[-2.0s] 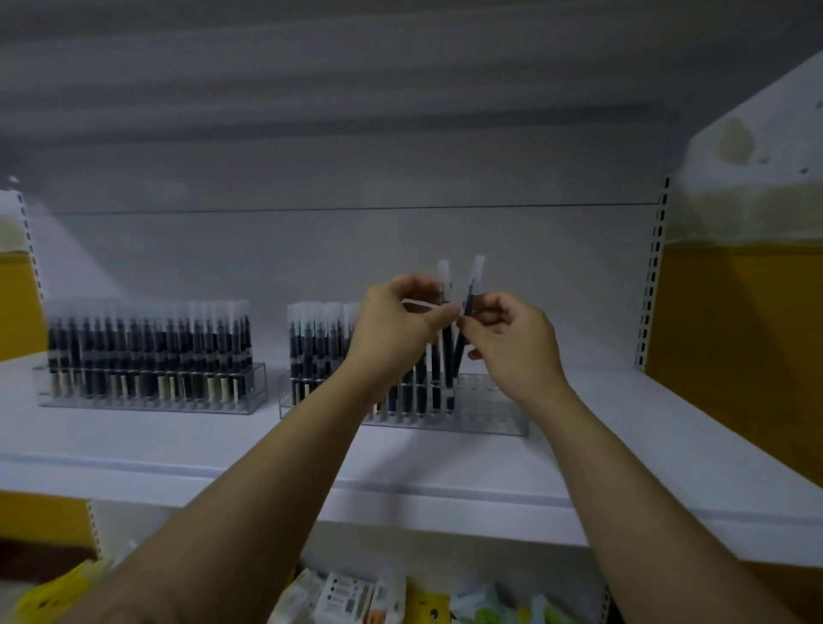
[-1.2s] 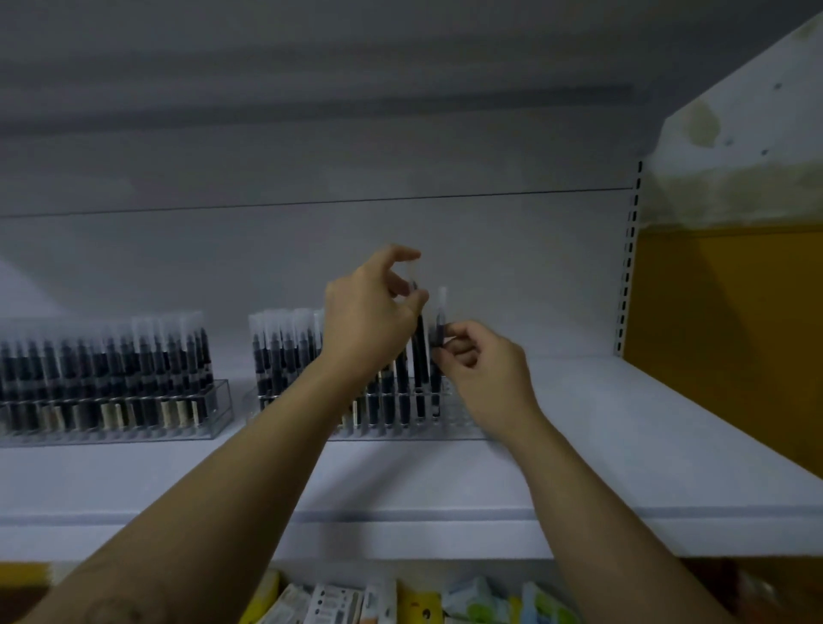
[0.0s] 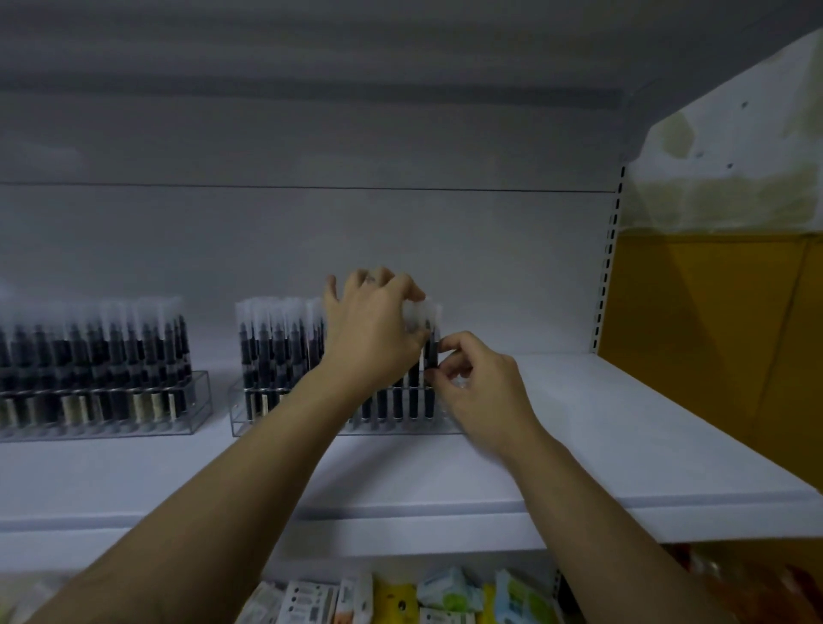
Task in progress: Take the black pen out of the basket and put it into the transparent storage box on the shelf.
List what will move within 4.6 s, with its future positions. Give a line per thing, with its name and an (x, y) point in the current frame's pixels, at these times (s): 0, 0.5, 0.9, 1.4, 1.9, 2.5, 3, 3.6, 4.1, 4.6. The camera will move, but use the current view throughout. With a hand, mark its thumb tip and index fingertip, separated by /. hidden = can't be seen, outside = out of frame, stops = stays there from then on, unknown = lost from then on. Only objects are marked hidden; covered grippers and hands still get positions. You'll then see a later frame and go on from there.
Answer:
left hand: (429, 320)/(418, 288) (424, 341)/(417, 297) (410, 344)/(406, 279) (339, 437)/(334, 360) outside/(173, 623) outside outside outside outside outside
right hand: (426, 369)/(431, 352) (426, 370)/(432, 354) (420, 366)/(441, 336) (344, 445)/(365, 368) outside outside outside outside outside outside

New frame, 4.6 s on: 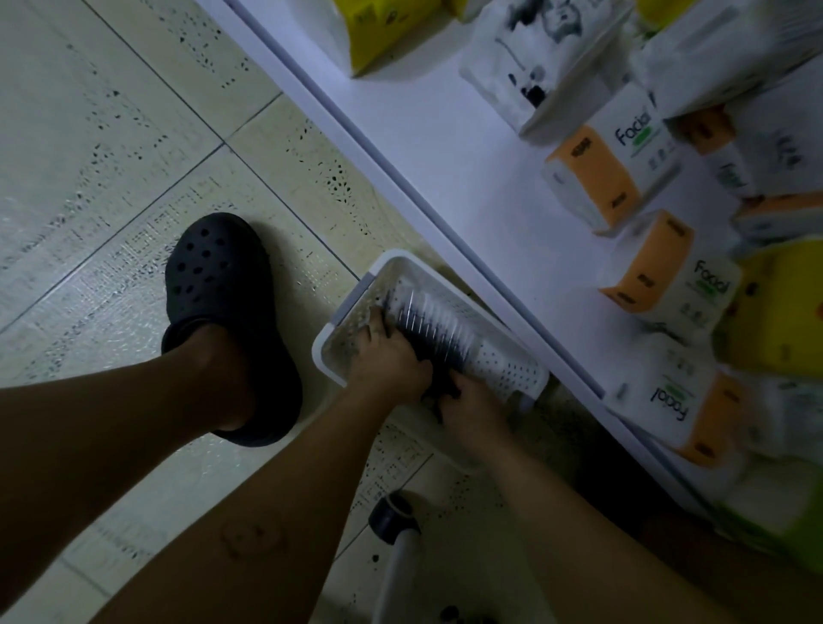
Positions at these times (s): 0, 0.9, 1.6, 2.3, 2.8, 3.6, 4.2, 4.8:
left hand: (427, 360)/(388, 305) (428, 376)/(428, 365) unknown
right hand: (442, 392)/(429, 377) (480, 409)/(487, 393) unknown

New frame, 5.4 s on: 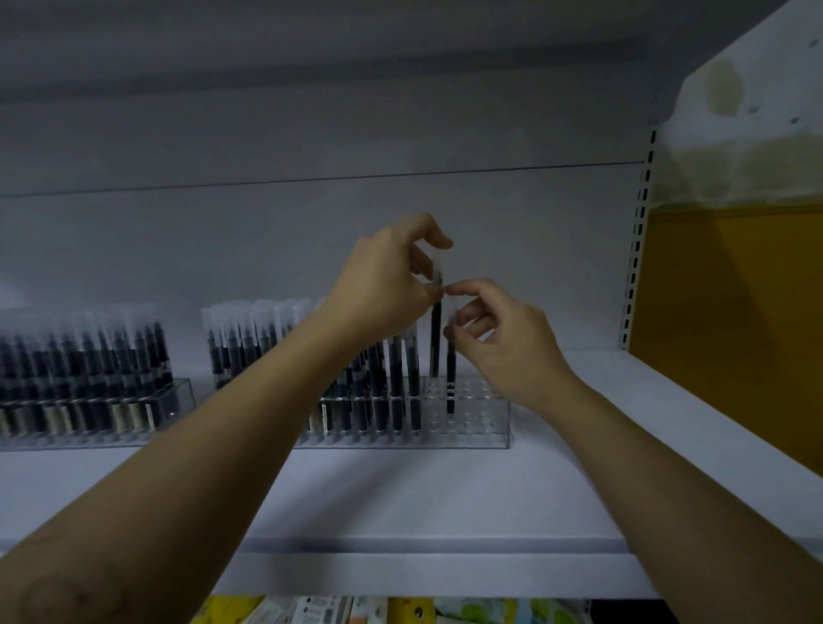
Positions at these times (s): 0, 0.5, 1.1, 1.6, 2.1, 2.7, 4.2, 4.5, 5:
black pen with clear cap: (436, 316) (435, 351) (430, 356) (416, 363) hidden hidden hidden hidden hidden
left hand: (442, 287)/(448, 242) (447, 293)/(445, 285) (433, 285)/(428, 276) (398, 318)/(398, 265) (151, 542)/(151, 417) outside outside outside outside
right hand: (448, 326)/(444, 288) (448, 324)/(446, 288) (445, 331)/(444, 287) (414, 363)/(422, 283) (193, 532)/(194, 417) outside outside outside outside

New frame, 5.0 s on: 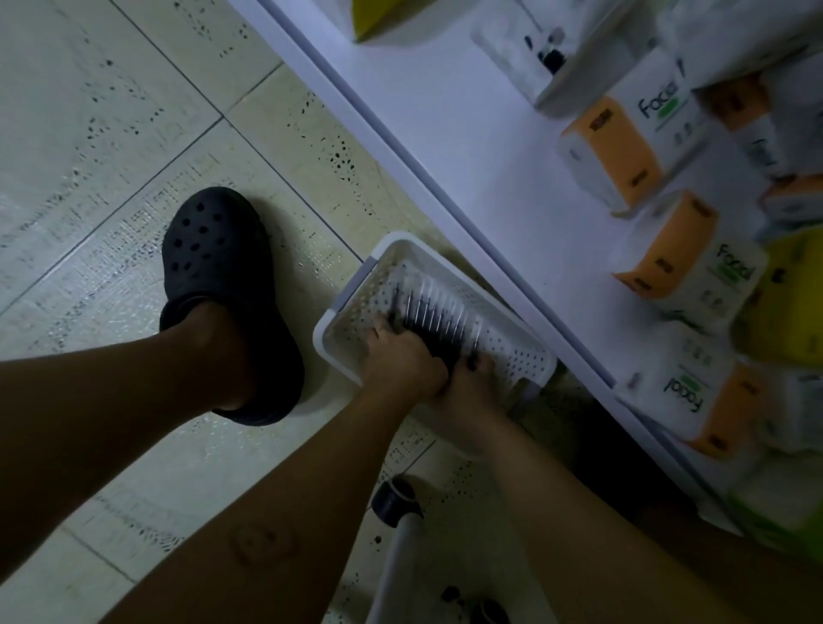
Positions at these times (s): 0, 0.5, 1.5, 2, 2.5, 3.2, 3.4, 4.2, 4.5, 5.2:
black pen with clear cap: hidden (413, 324) (552, 479) hidden hidden hidden hidden hidden hidden hidden
black pen with clear cap: hidden (461, 389) (627, 552) hidden hidden hidden hidden hidden hidden hidden
left hand: (439, 357)/(412, 346) (413, 341)/(419, 328) outside/(641, 590) unknown
right hand: (420, 377)/(459, 344) (469, 366)/(452, 358) outside/(641, 618) unknown

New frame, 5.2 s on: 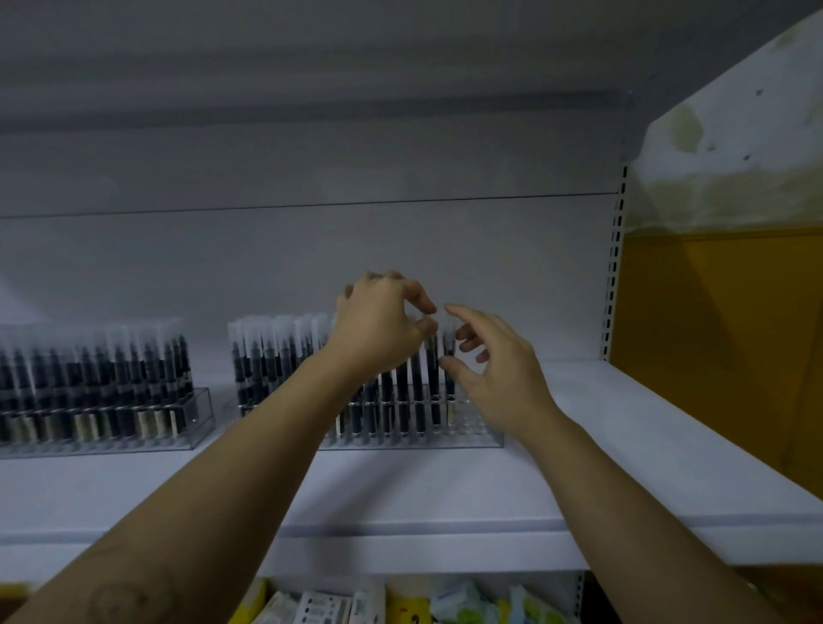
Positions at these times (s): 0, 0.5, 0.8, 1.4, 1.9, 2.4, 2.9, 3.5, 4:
left hand: (438, 313)/(433, 304) (423, 343)/(424, 278) (393, 362)/(393, 286) (152, 615)/(133, 471) outside outside outside outside outside
right hand: (441, 356)/(446, 301) (431, 362)/(448, 287) (393, 370)/(414, 272) (154, 620)/(169, 474) outside outside outside outside outside

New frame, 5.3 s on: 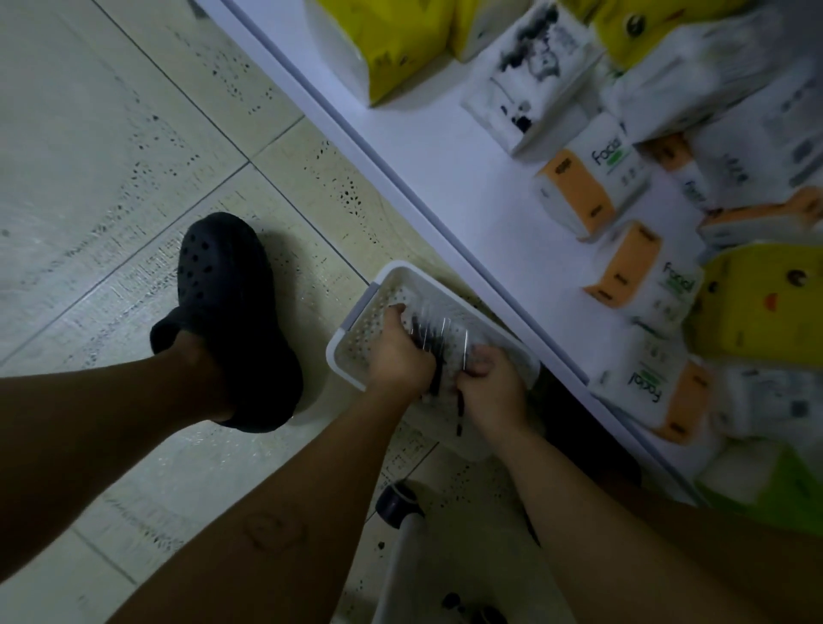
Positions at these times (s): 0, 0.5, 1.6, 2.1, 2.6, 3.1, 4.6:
black pen with clear cap: (417, 340) (439, 391) hidden hidden hidden hidden hidden
black pen with clear cap: (462, 386) (498, 405) hidden hidden hidden hidden hidden
left hand: (423, 354)/(409, 307) (454, 353)/(457, 365) unknown
right hand: (457, 372)/(460, 355) (493, 386)/(482, 415) unknown

